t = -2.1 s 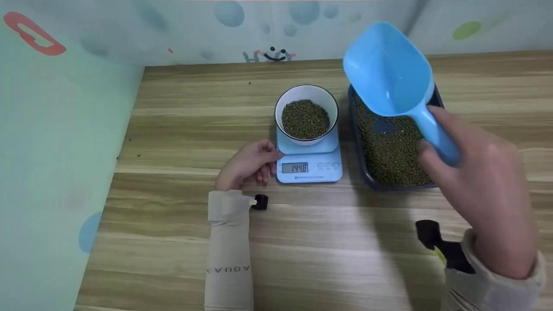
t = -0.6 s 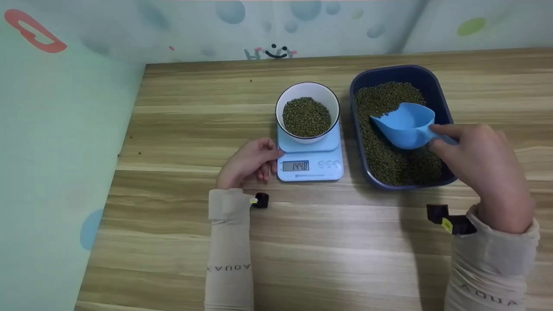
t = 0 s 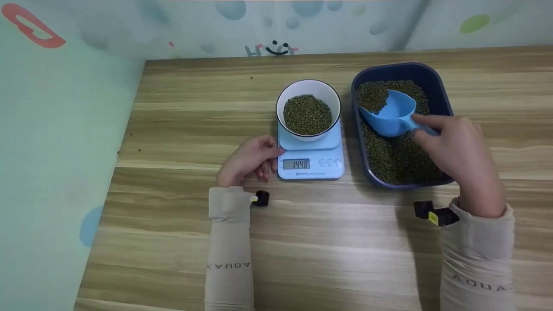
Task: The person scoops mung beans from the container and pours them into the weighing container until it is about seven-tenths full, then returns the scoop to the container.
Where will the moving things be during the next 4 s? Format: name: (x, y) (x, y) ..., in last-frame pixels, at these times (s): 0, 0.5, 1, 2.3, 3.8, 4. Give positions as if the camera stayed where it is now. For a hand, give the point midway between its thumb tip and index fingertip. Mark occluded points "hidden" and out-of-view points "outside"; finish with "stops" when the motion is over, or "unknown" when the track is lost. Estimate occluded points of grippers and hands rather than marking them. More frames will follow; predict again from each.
light blue plastic scoop: (394, 115) (394, 114) (393, 113) (392, 112) (378, 90) (365, 96)
right hand: (412, 118) (410, 118) (410, 122) (411, 133) (414, 108) (403, 110)

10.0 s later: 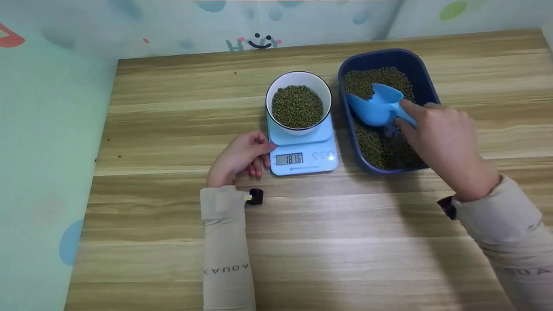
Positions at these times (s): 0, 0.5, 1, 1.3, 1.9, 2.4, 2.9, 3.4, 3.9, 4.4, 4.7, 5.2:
light blue plastic scoop: (381, 106) (379, 101) (380, 101) (380, 102) (383, 103) (385, 103) (388, 102) (390, 100) (396, 94) (402, 89) (407, 84) (419, 66)
right hand: (398, 106) (399, 105) (399, 112) (398, 115) (400, 118) (402, 119) (405, 119) (408, 119) (413, 115) (422, 110) (429, 106) (451, 89)

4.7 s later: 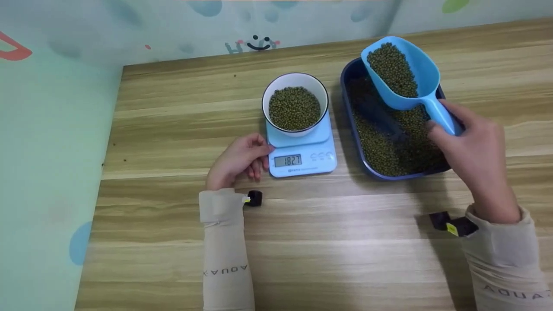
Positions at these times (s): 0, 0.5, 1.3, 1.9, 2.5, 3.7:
light blue plastic scoop: (409, 81) (420, 63) (369, 76) (360, 82) (357, 81) hidden
right hand: (433, 105) (455, 87) (410, 87) (399, 90) (393, 87) unknown

